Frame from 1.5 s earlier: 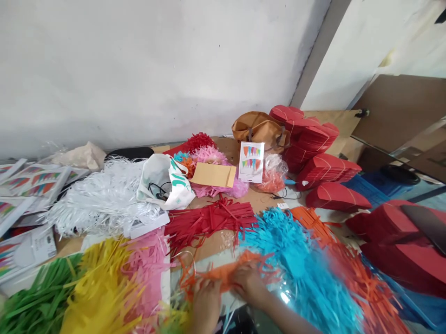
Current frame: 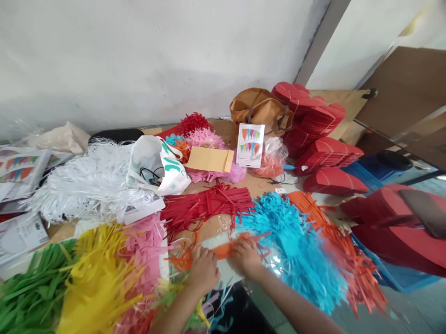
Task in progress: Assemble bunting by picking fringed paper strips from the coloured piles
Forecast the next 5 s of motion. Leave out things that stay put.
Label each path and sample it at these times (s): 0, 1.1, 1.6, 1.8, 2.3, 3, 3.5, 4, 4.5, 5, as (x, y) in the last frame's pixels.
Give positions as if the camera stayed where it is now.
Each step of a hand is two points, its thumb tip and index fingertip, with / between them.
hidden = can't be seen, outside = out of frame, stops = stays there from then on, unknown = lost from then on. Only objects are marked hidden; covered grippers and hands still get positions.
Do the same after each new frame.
left hand: (218, 265)/(217, 259) (210, 251)/(209, 257) (211, 254)/(214, 254) (216, 257)/(217, 256) (215, 254)/(217, 251) (208, 254)/(210, 259) (210, 252)/(211, 253) (218, 253)/(220, 253) (212, 257)/(216, 258) (216, 253)/(220, 253)
right hand: (233, 256)/(230, 254) (232, 246)/(234, 249) (231, 250)/(231, 247) (228, 251)/(227, 253) (223, 251)/(221, 248) (235, 249)/(236, 252) (235, 246)/(236, 247) (226, 250)/(226, 251) (235, 249)/(238, 251) (235, 247)/(235, 249)

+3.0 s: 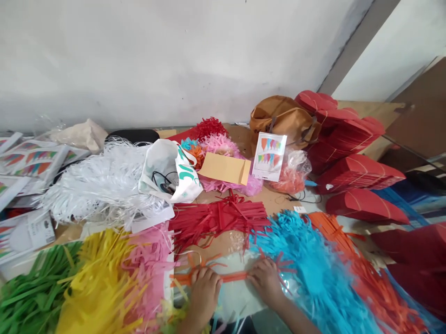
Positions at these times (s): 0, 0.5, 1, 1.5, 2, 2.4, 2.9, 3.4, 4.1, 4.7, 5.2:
orange fringed paper strip: (233, 276) (235, 275) (235, 273) (235, 277) (236, 276) (239, 272) outside outside outside outside outside
left hand: (218, 277)/(220, 282) (220, 273)/(222, 274) (230, 277)/(232, 277) (223, 280)/(227, 282) (227, 276)/(232, 277) (235, 275)/(238, 278) outside outside outside outside (220, 326)/(223, 324)
right hand: (249, 273)/(250, 277) (248, 269)/(249, 271) (238, 273)/(238, 274) (249, 273)/(251, 276) (248, 270)/(249, 272) (243, 274)/(245, 275) outside outside outside outside (240, 279)/(237, 281)

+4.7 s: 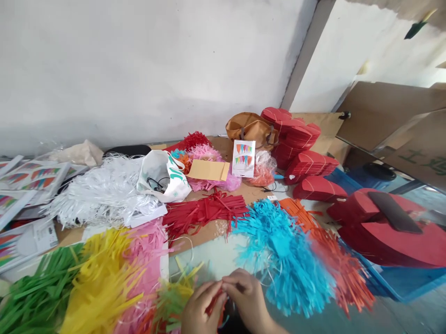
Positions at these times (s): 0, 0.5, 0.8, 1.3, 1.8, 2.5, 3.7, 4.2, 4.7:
orange fringed paper strip: (220, 302) (206, 289) (207, 292) (210, 310) (209, 329) (224, 325) hidden hidden hidden
thin white ribbon: (268, 276) (268, 276) (268, 276) (268, 276) (268, 276) hidden (266, 277) (260, 276) (225, 291)
left hand: (221, 293)/(223, 283) (201, 270)/(206, 276) (202, 266)/(205, 276) (208, 281)/(209, 284) (210, 303)/(211, 301) (223, 287)/(227, 288) unknown
right hand: (220, 282)/(221, 285) (221, 252)/(219, 254) (220, 246)/(217, 249) (208, 280)/(209, 280) (214, 298)/(213, 289) (227, 285)/(226, 285) (264, 263)/(258, 259) (268, 264)/(266, 269) (224, 282)/(221, 290)

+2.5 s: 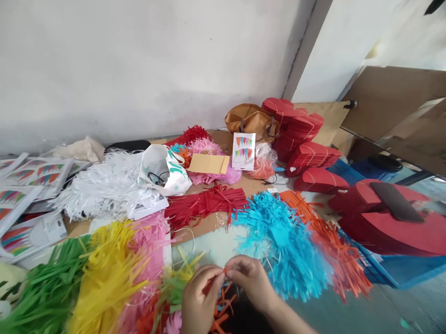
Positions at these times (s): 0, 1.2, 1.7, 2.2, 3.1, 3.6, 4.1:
orange fringed paper strip: (222, 306) hidden hidden hidden (214, 305) (220, 316) (215, 317)
thin white ribbon: hidden (266, 263) (260, 262) (223, 276) (217, 278) (222, 280) (222, 285)
right hand: (224, 271)/(224, 271) (263, 251)/(257, 248) (267, 252)/(265, 257) (223, 268)/(220, 275) (220, 276)/(217, 289) (220, 275)/(217, 283) (225, 281)/(221, 291)

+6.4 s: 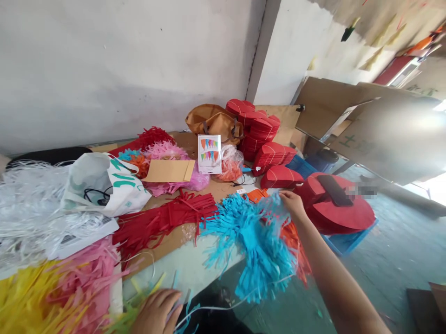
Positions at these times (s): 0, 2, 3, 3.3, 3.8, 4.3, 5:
light blue fringed paper strip: (273, 212) (150, 247) (189, 268) (181, 271) (181, 270) (182, 266) (189, 268)
left hand: (182, 305)/(183, 295) (139, 242)/(145, 242) (189, 297)/(196, 277) (192, 300)/(198, 278) (172, 294)/(181, 281) (174, 301)/(182, 267) (181, 267)/(182, 271)
right hand: (278, 191)/(273, 195) (193, 255)/(195, 260) (227, 243)/(219, 242) (204, 268)/(199, 256) (202, 275)/(194, 274) (203, 269)/(195, 268) (199, 259)/(203, 264)

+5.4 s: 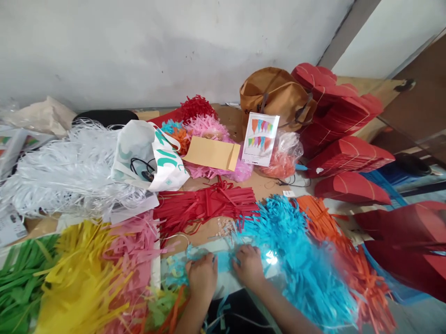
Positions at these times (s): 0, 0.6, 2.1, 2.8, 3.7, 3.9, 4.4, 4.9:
left hand: (214, 255)/(212, 259) (218, 261)/(222, 260) (213, 255)/(216, 254) (214, 264)/(219, 265) (217, 264)/(223, 261) (219, 265)/(224, 262) (216, 264)/(221, 268) (215, 266)/(217, 268)
right hand: (233, 257)/(236, 261) (240, 256)/(239, 250) (232, 249)/(235, 248) (233, 254)/(232, 257) (235, 254)/(235, 254) (229, 257)/(230, 261) (232, 257)/(232, 260) (237, 259)/(239, 260)

